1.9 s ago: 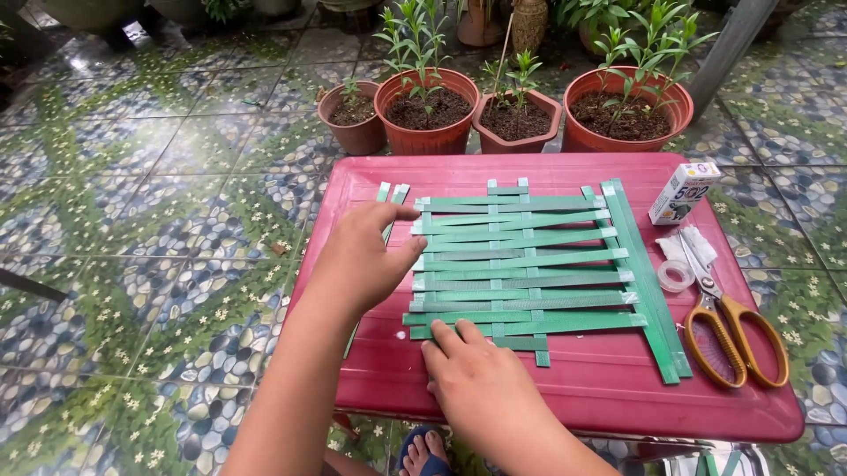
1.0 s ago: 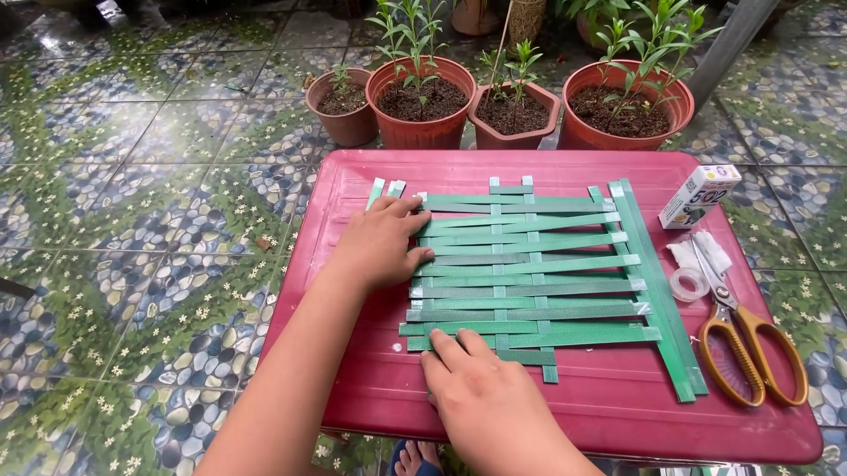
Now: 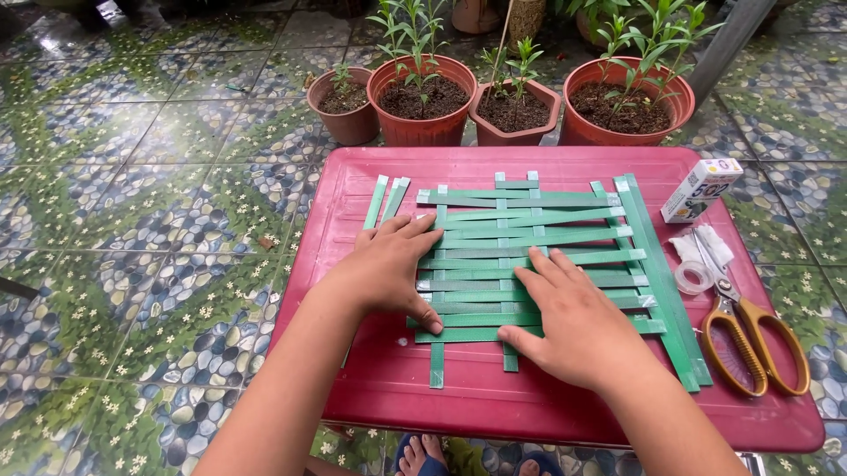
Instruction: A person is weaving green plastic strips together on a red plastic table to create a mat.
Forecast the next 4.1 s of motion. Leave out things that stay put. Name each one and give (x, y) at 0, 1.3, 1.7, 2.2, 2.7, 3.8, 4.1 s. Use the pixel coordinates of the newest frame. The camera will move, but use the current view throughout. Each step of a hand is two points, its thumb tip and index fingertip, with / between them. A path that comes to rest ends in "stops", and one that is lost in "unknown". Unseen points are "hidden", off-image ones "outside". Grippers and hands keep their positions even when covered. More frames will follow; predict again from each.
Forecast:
left hand: (437, 339)/(441, 230) (467, 374)/(453, 253) (458, 373)/(443, 265) (458, 376)/(455, 259) (469, 366)/(469, 255) (471, 380)/(465, 267) (475, 372)/(469, 261)
right hand: (499, 333)/(519, 269) (485, 370)/(505, 271) (484, 369)/(498, 273) (484, 369)/(499, 277) stops

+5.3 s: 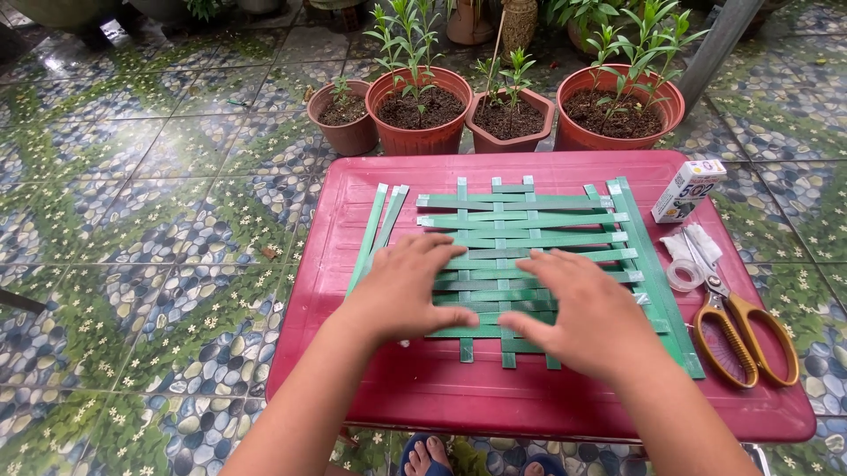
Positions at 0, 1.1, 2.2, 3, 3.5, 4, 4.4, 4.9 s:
woven green plastic strip mat: (524, 268) (516, 267) (493, 271) (489, 267) stops
left hand: (482, 322)/(462, 249) (482, 178)/(468, 178) (387, 263)/(378, 270) (451, 359)/(421, 318) (448, 369)/(424, 321) (442, 370)/(427, 322) (439, 358)/(429, 317) (421, 344)/(425, 328)
right hand: (505, 317)/(520, 266) (613, 310)/(577, 318) (585, 221)/(591, 222) (506, 333)/(502, 315) (477, 362)/(463, 330) (470, 365)/(456, 335) stops

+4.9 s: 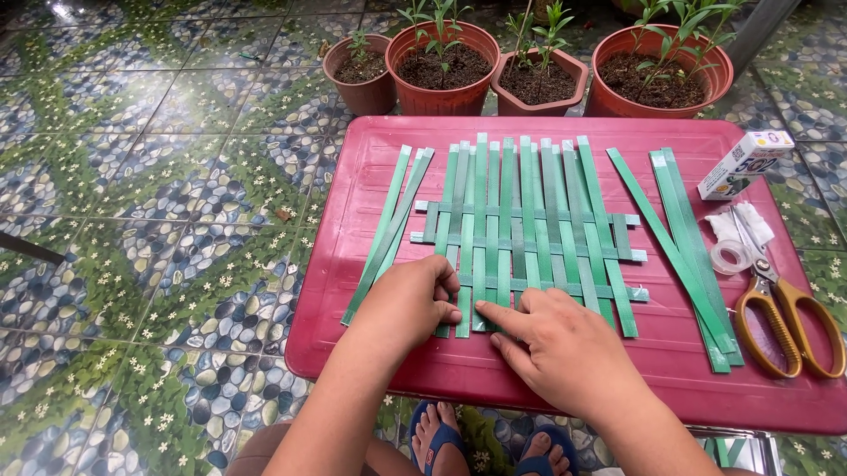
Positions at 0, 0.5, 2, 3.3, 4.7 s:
left hand: (444, 315)/(450, 298) (465, 323)/(450, 292) (462, 324)/(455, 287) (462, 316)/(456, 288) (475, 310)/(452, 286)
right hand: (495, 339)/(481, 306) (495, 338)/(481, 305) (491, 337)/(481, 309) (483, 351)/(471, 317) (499, 355)/(486, 325)

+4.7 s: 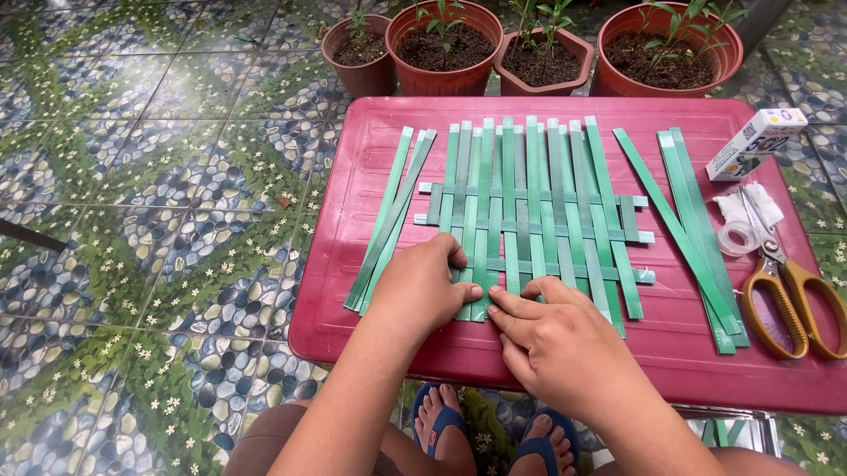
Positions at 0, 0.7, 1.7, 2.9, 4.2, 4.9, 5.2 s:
left hand: (479, 293)/(456, 269) (480, 292)/(457, 269) (483, 286)/(457, 269) (497, 303)/(459, 273) (511, 314)/(458, 274) (508, 321)/(463, 274) (508, 321)/(462, 276)
right hand: (503, 337)/(490, 307) (504, 337)/(492, 306) (505, 336)/(489, 307) (529, 326)/(508, 292) (527, 317)/(505, 296) (512, 253)/(504, 240) (510, 252)/(501, 239)

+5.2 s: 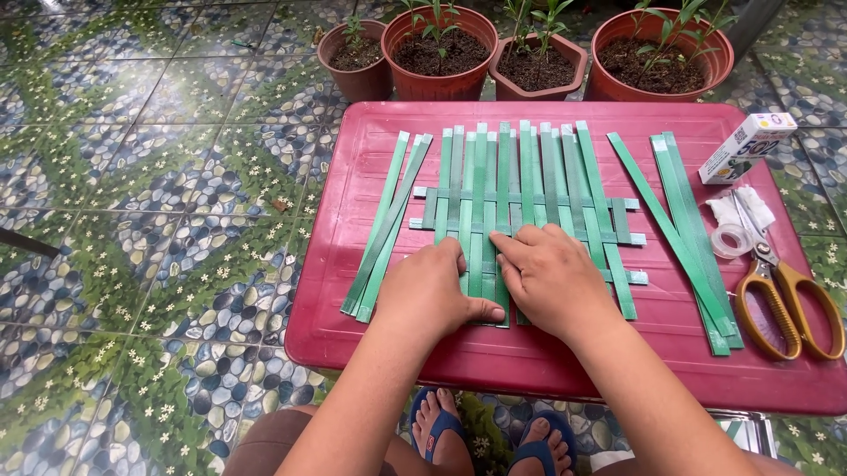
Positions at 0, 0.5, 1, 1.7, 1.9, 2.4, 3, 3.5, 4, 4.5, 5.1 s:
left hand: (502, 324)/(457, 279) (501, 321)/(458, 278) (503, 321)/(458, 275) (504, 318)/(464, 243) (504, 315)/(468, 243) (521, 318)/(505, 233) (519, 307)/(506, 239) (517, 305)/(513, 243) (512, 301)/(510, 242) (505, 302)/(510, 242) (503, 311)/(513, 244)
right hand: (504, 255)/(494, 242) (503, 256)/(493, 240) (502, 256)/(494, 241) (510, 255)/(502, 243) (510, 259)/(502, 243) (511, 260)/(513, 261) (535, 286)/(527, 267) (528, 304)/(524, 274) (521, 305)/(523, 261) (516, 307)/(518, 266) (543, 304)/(536, 267)

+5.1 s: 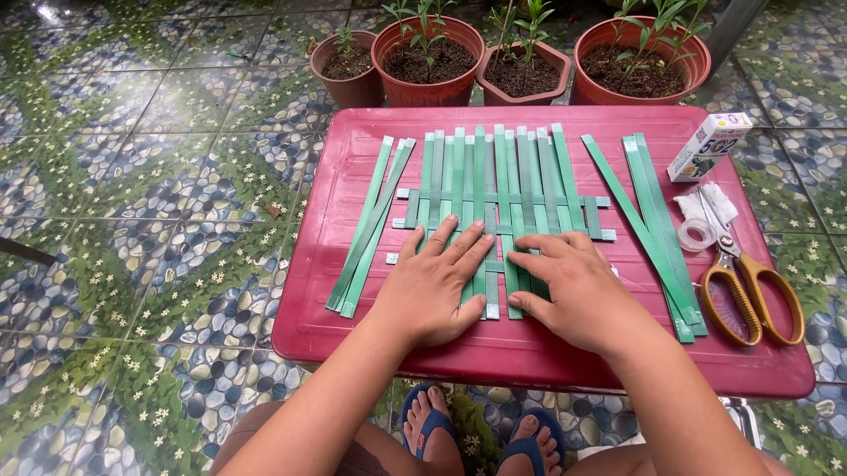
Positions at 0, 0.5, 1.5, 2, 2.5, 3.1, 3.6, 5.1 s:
left hand: (479, 303)/(489, 239) (489, 294)/(490, 239) (515, 305)/(504, 242) (513, 305)/(505, 242) (512, 303)/(505, 243) (511, 302)/(504, 244) (506, 290)/(500, 250) (521, 291)/(513, 235)
right hand: (517, 296)/(511, 261) (511, 297)/(504, 261) (522, 298)/(514, 257) (521, 303)/(511, 260) (526, 312)/(514, 265) (521, 305)/(516, 267) (520, 307)/(517, 269) (548, 281)/(535, 246)

